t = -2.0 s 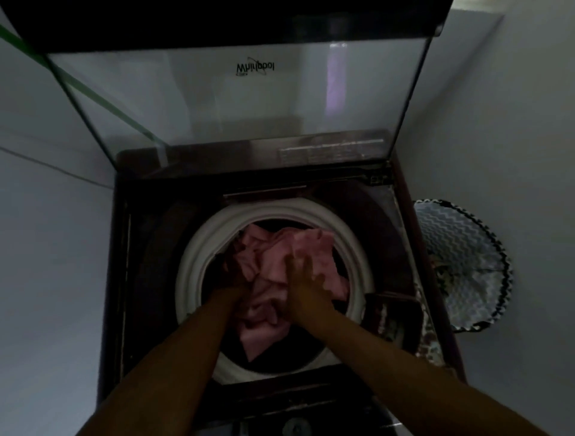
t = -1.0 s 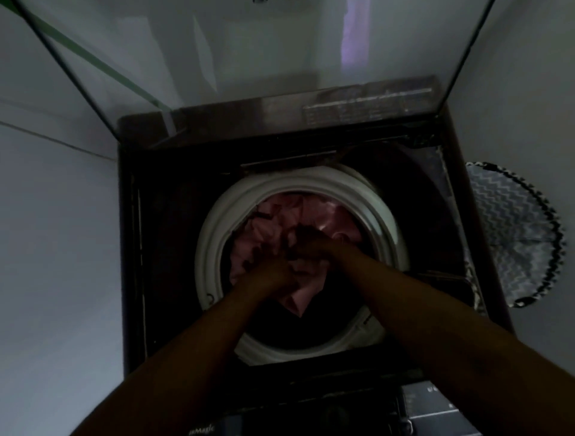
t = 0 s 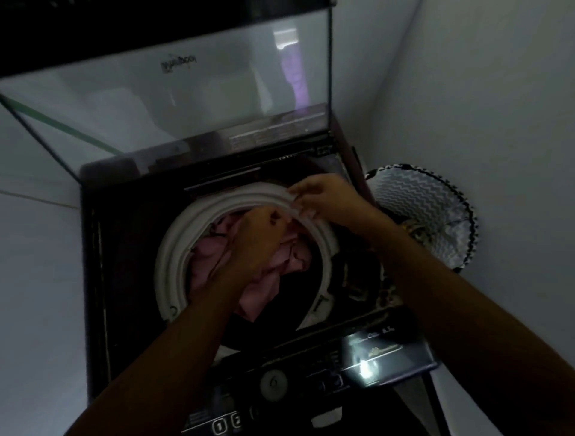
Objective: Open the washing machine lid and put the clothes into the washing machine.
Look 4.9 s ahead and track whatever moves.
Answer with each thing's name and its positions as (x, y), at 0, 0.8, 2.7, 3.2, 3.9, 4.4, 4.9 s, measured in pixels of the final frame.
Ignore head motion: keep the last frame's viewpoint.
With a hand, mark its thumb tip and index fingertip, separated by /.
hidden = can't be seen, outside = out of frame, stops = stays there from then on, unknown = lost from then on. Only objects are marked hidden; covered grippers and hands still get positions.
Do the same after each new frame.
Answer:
multicolored floral cloth: (415, 234) (415, 234) (431, 199) (386, 165) (299, 234) (374, 220) (373, 199)
left hand: (282, 218)/(289, 221) (413, 206)/(411, 212) (428, 169)/(422, 167) (416, 172)/(379, 115) (275, 233)/(256, 202) (367, 206)/(369, 185) (393, 210)/(363, 147)
right hand: (302, 202)/(293, 197) (427, 223)/(431, 229) unknown

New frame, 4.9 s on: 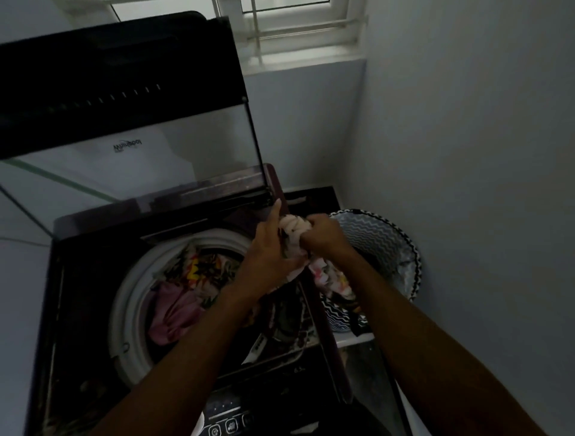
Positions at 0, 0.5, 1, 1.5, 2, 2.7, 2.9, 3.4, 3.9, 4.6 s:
multicolored floral cloth: (296, 247) (247, 263) (253, 274) (252, 274) (250, 245) (257, 264) (278, 249) (243, 260) (263, 247) (207, 292)
left hand: (307, 258)/(280, 205) (215, 270)/(210, 260) (269, 264)/(254, 225) (227, 268)/(212, 265) (267, 245)/(254, 216) (252, 271)/(232, 232) (271, 259)/(255, 215) (210, 265)/(213, 268) (269, 268)/(244, 227) (189, 294)/(161, 276)
right hand: (297, 235)/(302, 236) (282, 256)/(287, 219) (249, 246)/(248, 233) (294, 259)/(300, 237) (248, 247)/(242, 229) (285, 236)/(280, 228) (251, 240)/(249, 232) (266, 259)/(269, 223) (251, 246)/(248, 231) (235, 276)/(240, 272)

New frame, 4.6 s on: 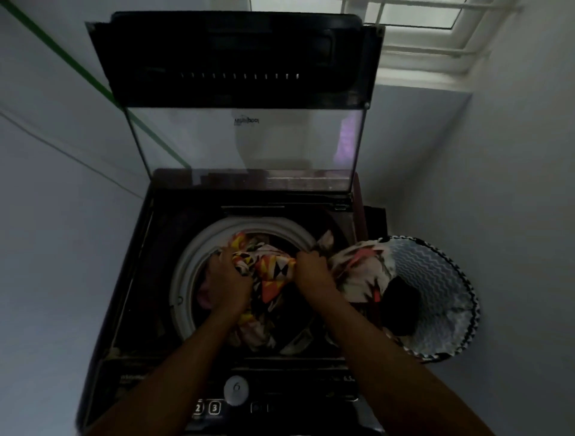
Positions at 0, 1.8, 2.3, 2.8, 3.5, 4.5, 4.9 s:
multicolored floral cloth: (271, 274) (256, 289) (259, 291) (261, 272) stops
black garment: (400, 306) (400, 306) (400, 306) (400, 306) (400, 306) (401, 287) (411, 284)
left hand: (254, 271)/(232, 246) (246, 289)/(253, 267) (258, 263)/(259, 262) (299, 243)/(304, 240) (411, 279)/(415, 277) (392, 292)/(383, 286) (403, 299)/(394, 280)

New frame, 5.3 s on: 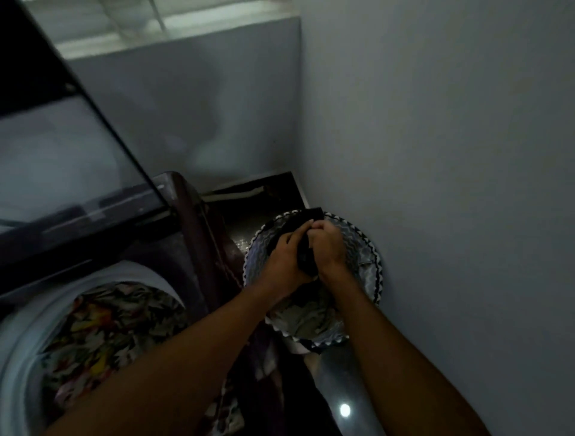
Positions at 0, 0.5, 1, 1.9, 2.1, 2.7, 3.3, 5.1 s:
black garment: (305, 247) (279, 282) (63, 300) (210, 320) (232, 318) (153, 339) (131, 350) (118, 362)
left hand: (321, 278)/(311, 221) (267, 281)/(260, 241) outside (187, 343)/(186, 295) (216, 346)/(216, 291) (176, 341)/(123, 263) (75, 384)/(76, 372) unknown
right hand: (309, 237)/(307, 233) (305, 286)/(287, 250) (76, 316)/(100, 282) (220, 289)/(209, 257) (266, 337)/(245, 275) (146, 301)/(145, 294) (190, 317)/(188, 274) (120, 363)/(131, 340)

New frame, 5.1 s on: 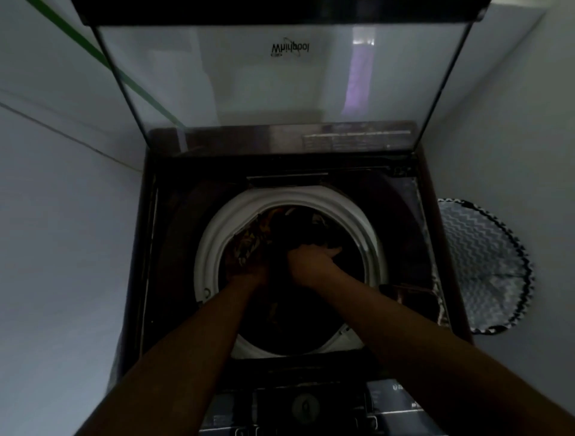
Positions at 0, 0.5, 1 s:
black garment: (289, 270) (302, 286) (344, 303)
right hand: (294, 270)/(296, 256) (301, 276)/(303, 264) (381, 228)/(375, 227)

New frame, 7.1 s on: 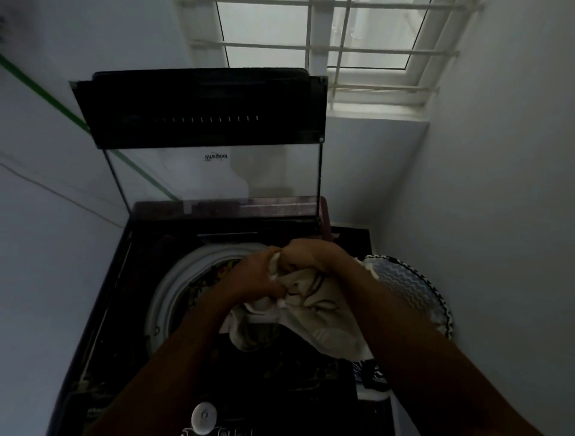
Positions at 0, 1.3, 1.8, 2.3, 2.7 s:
beige printed cloth: (305, 310) (319, 316) (306, 302) (257, 311) (245, 307)
left hand: (284, 292)/(285, 253) (348, 308)/(348, 260) (330, 289)/(318, 218) (273, 295)/(268, 228) (273, 293)/(263, 237)

